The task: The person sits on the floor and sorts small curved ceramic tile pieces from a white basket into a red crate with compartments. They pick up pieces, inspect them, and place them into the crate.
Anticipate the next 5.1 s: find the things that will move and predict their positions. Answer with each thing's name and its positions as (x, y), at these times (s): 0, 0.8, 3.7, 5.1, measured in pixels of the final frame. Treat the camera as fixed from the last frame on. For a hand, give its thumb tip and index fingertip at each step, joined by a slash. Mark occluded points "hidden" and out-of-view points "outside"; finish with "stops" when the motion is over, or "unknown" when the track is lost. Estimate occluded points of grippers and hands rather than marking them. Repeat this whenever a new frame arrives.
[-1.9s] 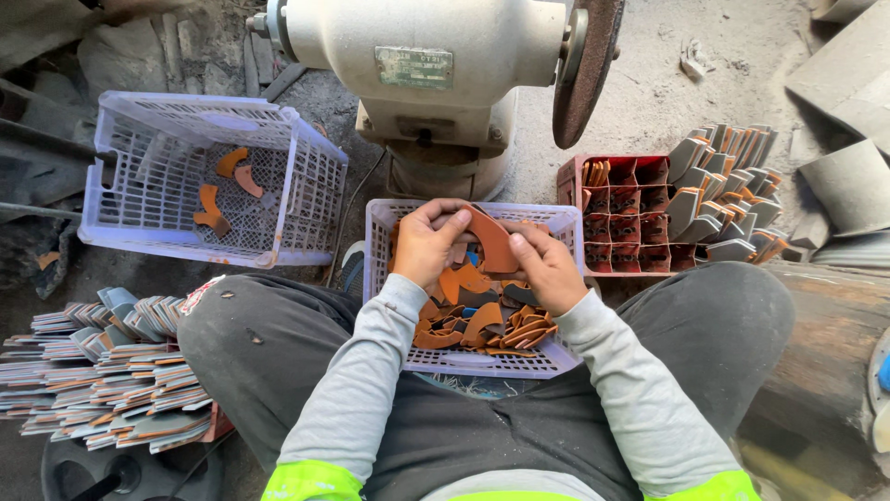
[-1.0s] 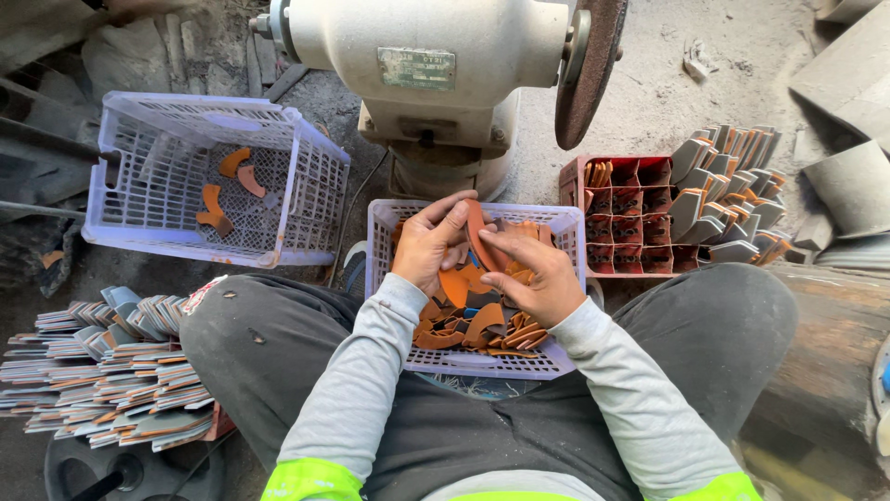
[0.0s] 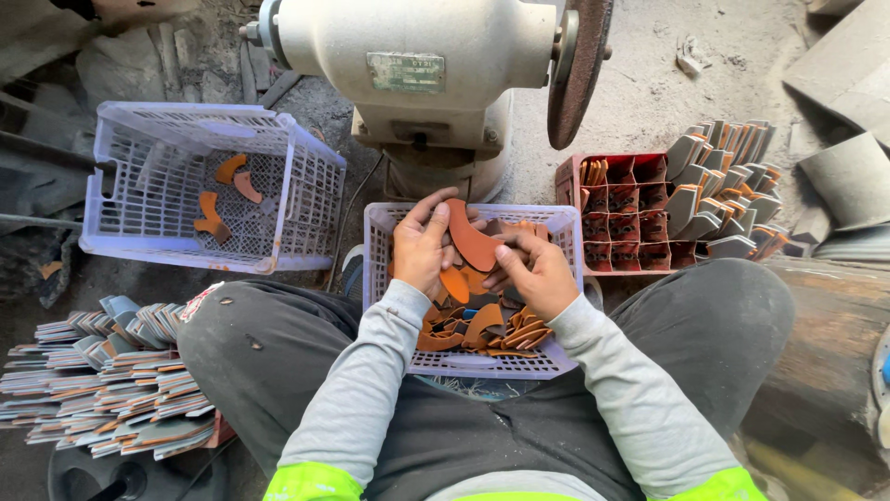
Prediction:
stack of reddish-brown curved tiles: (470, 239) (476, 233) (584, 207) (584, 199)
left hand: (441, 204)/(454, 191) (468, 227)/(469, 215) unknown
right hand: (502, 249)/(492, 240) (476, 270)/(483, 244) (582, 209)/(585, 201) (565, 247)/(570, 226)

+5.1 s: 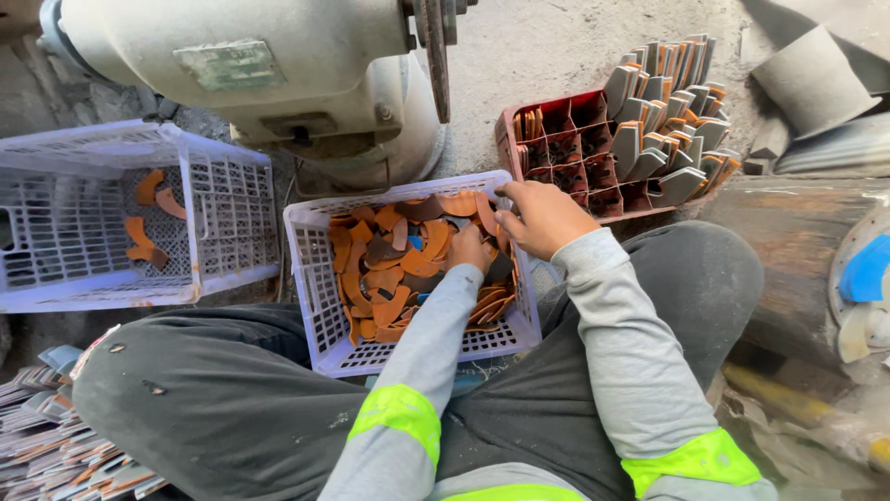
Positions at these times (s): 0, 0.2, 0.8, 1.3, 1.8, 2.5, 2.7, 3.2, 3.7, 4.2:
stack of orange curved tiles: hidden hidden hidden hidden (399, 265) (414, 258) (433, 262) (461, 206) (472, 196) (475, 192)
left hand: (493, 238)/(481, 229) (460, 230)/(449, 228) (490, 303)/(502, 258) (453, 323)/(464, 294) (400, 260)/(416, 254) (404, 241)/(428, 242) (417, 262)/(425, 263) (398, 285)/(401, 267) (465, 279)/(465, 266) (475, 272)/(466, 258)
right hand: (498, 215)/(502, 190) (497, 213)/(501, 189) (491, 223)/(495, 199) (485, 217)/(490, 197) (476, 221)/(480, 199) (448, 292)/(420, 276) (460, 273)/(459, 262) (472, 211)/(476, 198) (486, 202)/(495, 186) (489, 198)/(496, 185)

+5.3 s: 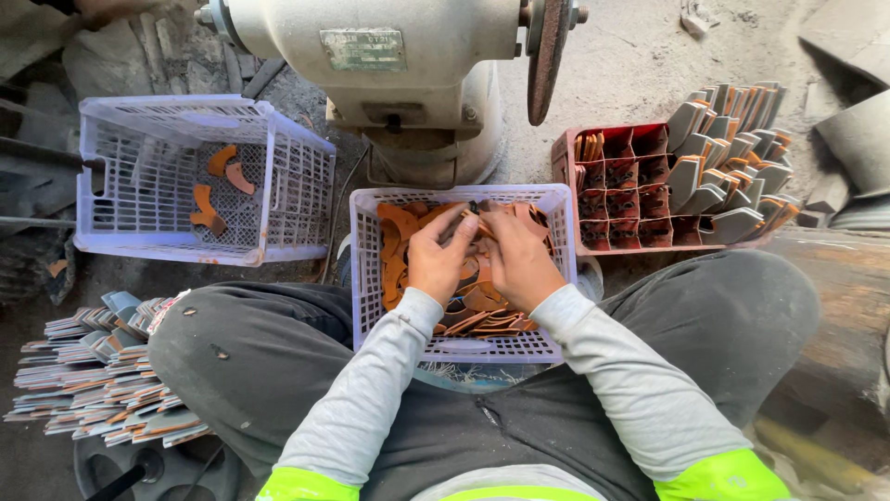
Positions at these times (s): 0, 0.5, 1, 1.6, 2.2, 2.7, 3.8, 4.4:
stack of orange curved tiles: (466, 223) (458, 226) (446, 227) (446, 235) hidden hidden (449, 255) (462, 252)
left hand: (471, 224)/(470, 210) (435, 209)/(448, 184) (443, 209)/(444, 185) (450, 217)/(452, 193) (471, 270)/(466, 272) (483, 316)/(484, 314) (435, 250)/(427, 250) (445, 231)/(462, 232)
right hand: (490, 241)/(482, 211) (468, 266)/(476, 227) (502, 252)/(500, 239) (518, 324)/(514, 308) (532, 303)/(537, 296) (525, 297)/(531, 304) (515, 253)/(511, 238) (503, 243)/(499, 233)

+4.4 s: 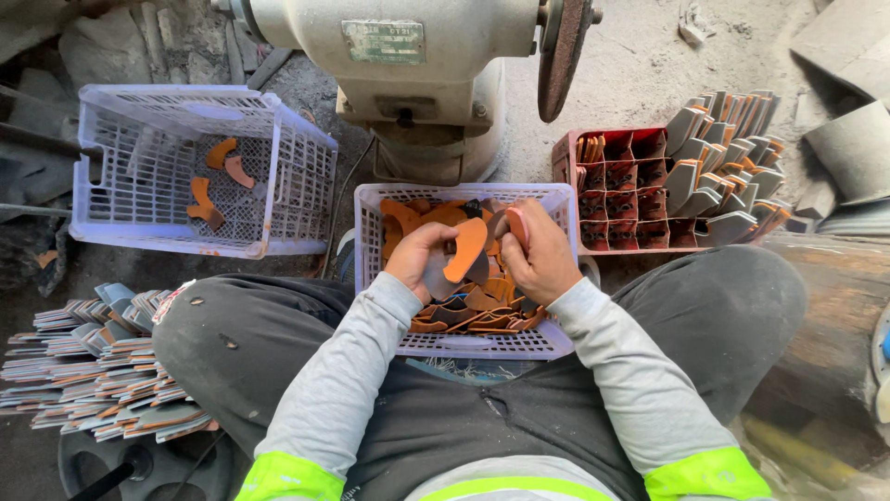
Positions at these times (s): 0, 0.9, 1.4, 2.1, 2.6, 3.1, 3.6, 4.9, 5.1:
stack of orange curved tiles: (466, 248) (486, 232) (486, 225) (462, 227) (410, 212) (405, 216) (406, 217) (474, 240) (481, 234)
red curved tile: (516, 227) (515, 221) (491, 218) (464, 223) (403, 208) (383, 212) (377, 215) (461, 240) (457, 249)
left hand: (449, 227)/(466, 228) (470, 226)/(477, 224) (466, 215)/(477, 210) (441, 193)/(454, 182) (378, 170)/(390, 160) (382, 179)/(394, 166) (398, 186)/(405, 172) (464, 211)/(474, 199) (460, 209)/(474, 194)
right hand: (508, 239)/(505, 229) (493, 240)/(508, 208) (485, 242)/(492, 204) (477, 258)/(466, 211) (491, 263)/(486, 241) (486, 277)/(487, 270) (452, 301)/(454, 288) (478, 274)/(482, 253) (485, 269)/(488, 248)

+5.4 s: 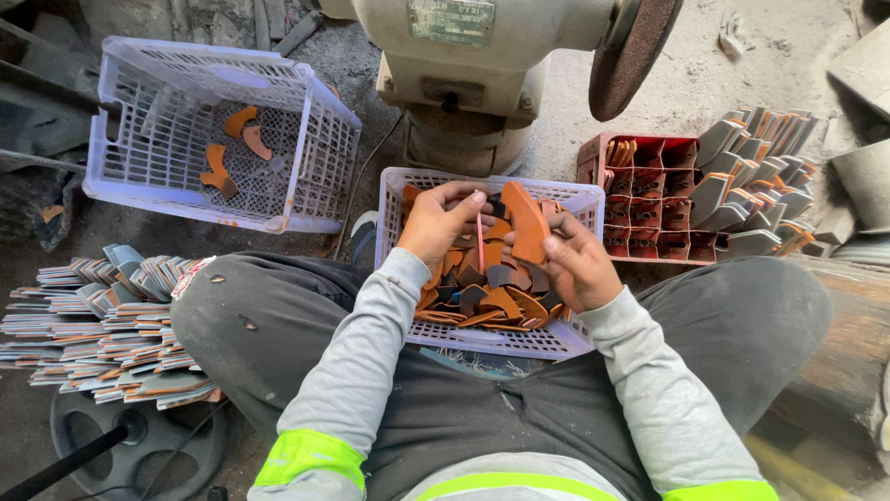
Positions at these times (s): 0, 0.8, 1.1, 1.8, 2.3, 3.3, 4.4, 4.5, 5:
stack of orange curved tiles: (526, 223) (506, 224) (504, 224) (509, 222) (495, 228) (514, 215) (452, 210) (437, 205) (420, 197)
red curved tile: (480, 239) (494, 253) stops
left hand: (482, 199)/(489, 192) (493, 201)/(502, 191) (487, 200)/(499, 185) (479, 199)/(494, 188) (480, 200)/(493, 192) (498, 218)/(500, 210) (450, 186)/(447, 180) (433, 181)/(430, 176) (415, 182)/(411, 177)
right hand: (550, 241)/(535, 225) (511, 263)/(515, 238) (516, 257)/(525, 233) (551, 227)/(550, 223) (510, 260)/(522, 244) (539, 229)/(539, 210) (523, 258)/(525, 244) (515, 266)/(512, 257) (465, 242)/(467, 208)

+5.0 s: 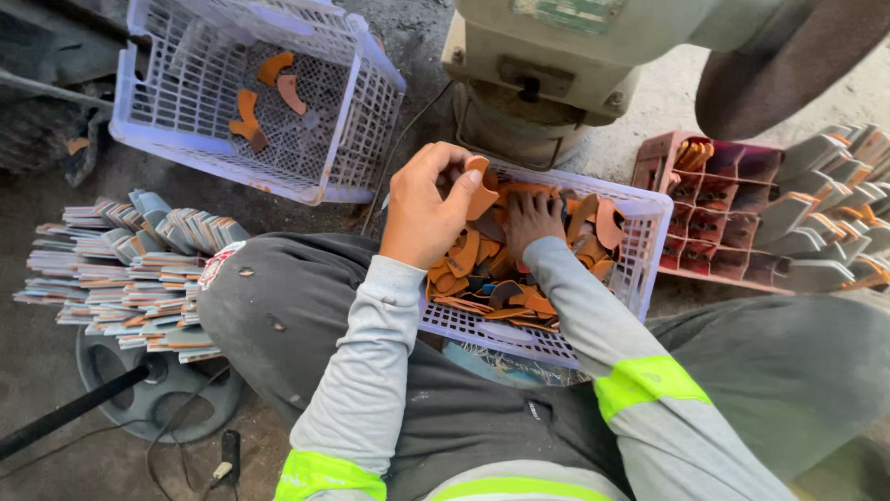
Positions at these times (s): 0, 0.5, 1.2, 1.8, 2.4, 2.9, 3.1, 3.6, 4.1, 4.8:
stack of orange curved tiles: (478, 191) (486, 220) (489, 225) (501, 229) hidden hidden hidden hidden hidden hidden
red curved tile: (576, 289) (576, 289) (576, 289) (576, 289) (576, 289) (693, 318) (670, 307) (705, 340) (700, 303) (663, 296)
red curved tile: hidden hidden hidden hidden (629, 226) (637, 204) (600, 225) (564, 234) (542, 217) (552, 213)
left hand: (476, 174)/(470, 167) (485, 199)/(479, 192) (487, 202)/(482, 196) (506, 219)/(498, 214) (586, 286)/(583, 270) (584, 242)/(580, 236) (533, 206)/(543, 207) (536, 211)/(538, 196) (517, 187)/(532, 168) (515, 184)/(528, 180)
right hand: (505, 229)/(511, 192) (514, 226)/(519, 200) (522, 191)/(525, 170) (536, 210)/(537, 202) (646, 227)/(638, 219) (647, 217)/(643, 204) (614, 228)/(607, 212) (559, 252)/(570, 218) (539, 267)/(550, 216) (568, 229)/(576, 209)

